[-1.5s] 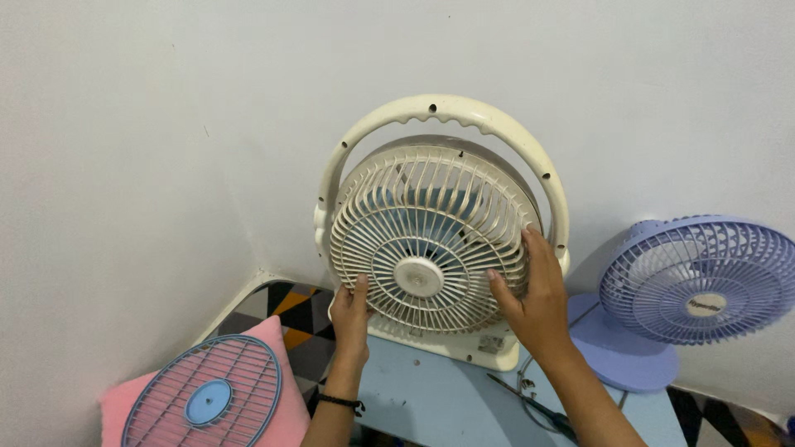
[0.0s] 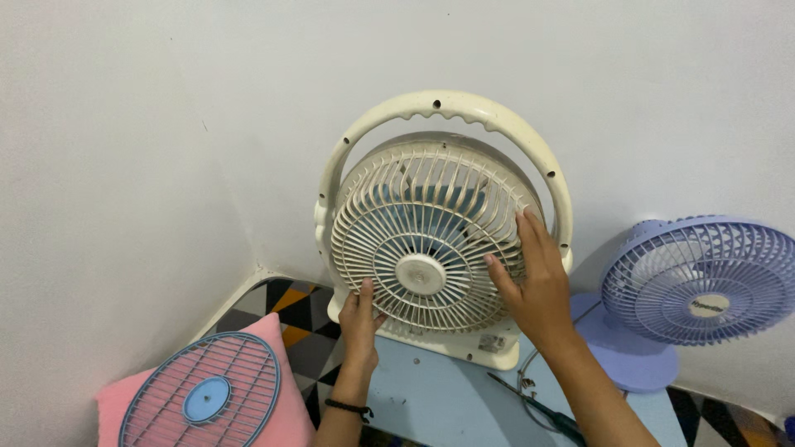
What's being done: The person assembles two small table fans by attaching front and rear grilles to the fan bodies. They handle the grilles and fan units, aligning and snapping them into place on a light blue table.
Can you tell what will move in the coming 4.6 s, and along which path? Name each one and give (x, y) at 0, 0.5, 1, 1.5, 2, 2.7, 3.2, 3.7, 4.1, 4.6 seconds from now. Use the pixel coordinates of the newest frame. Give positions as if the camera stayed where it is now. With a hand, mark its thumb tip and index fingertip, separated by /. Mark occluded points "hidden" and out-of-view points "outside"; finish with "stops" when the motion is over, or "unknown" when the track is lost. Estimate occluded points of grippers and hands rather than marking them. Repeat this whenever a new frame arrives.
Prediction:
left hand: (366, 281)/(379, 283) (366, 281)/(378, 284) (365, 281)/(376, 282) (328, 287)/(324, 280) (362, 279)/(302, 240) (331, 196)/(327, 182) (349, 197)/(345, 191) (346, 195)/(339, 197) (337, 197)/(335, 195) (337, 199)/(333, 196)
right hand: (489, 258)/(521, 214) (490, 259)/(522, 219) (491, 259)/(523, 218) (559, 292)/(601, 261) (525, 291)/(569, 259) (543, 247)/(574, 211) (540, 237)/(558, 211) (538, 226)/(556, 206) (542, 252)/(554, 227) (519, 294)/(552, 259)

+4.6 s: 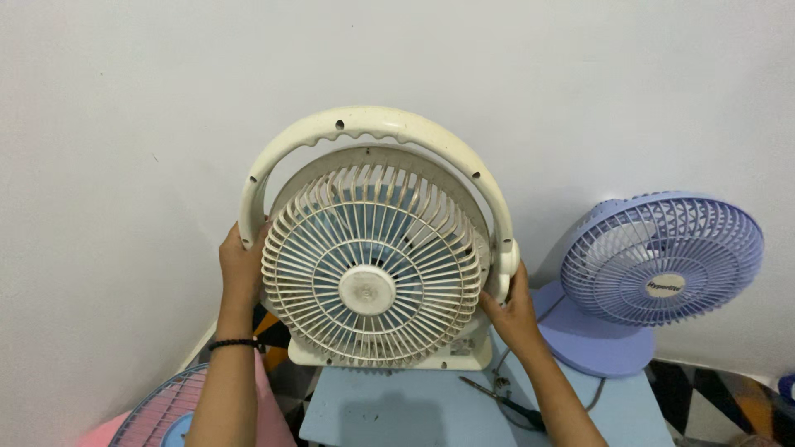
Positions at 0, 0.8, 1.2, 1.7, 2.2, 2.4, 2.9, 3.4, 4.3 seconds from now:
small screw: hidden hidden hidden (499, 369) (521, 333) (502, 295) hidden hidden hidden
left hand: (271, 222)/(269, 218) (270, 221)/(268, 217) (273, 223)/(269, 218) (249, 260)/(238, 245) (300, 305)/(266, 285) (340, 313)/(287, 294) (354, 319)/(304, 301) (354, 319)/(305, 301) (349, 323)/(312, 305)
right hand: (477, 292)/(506, 251) (478, 287)/(504, 247) (512, 335)/(522, 312) (504, 379)/(504, 371) (526, 338)/(526, 330) (510, 302)/(510, 292) (487, 280)/(482, 269) (481, 272)/(480, 258) (482, 275)/(483, 264)

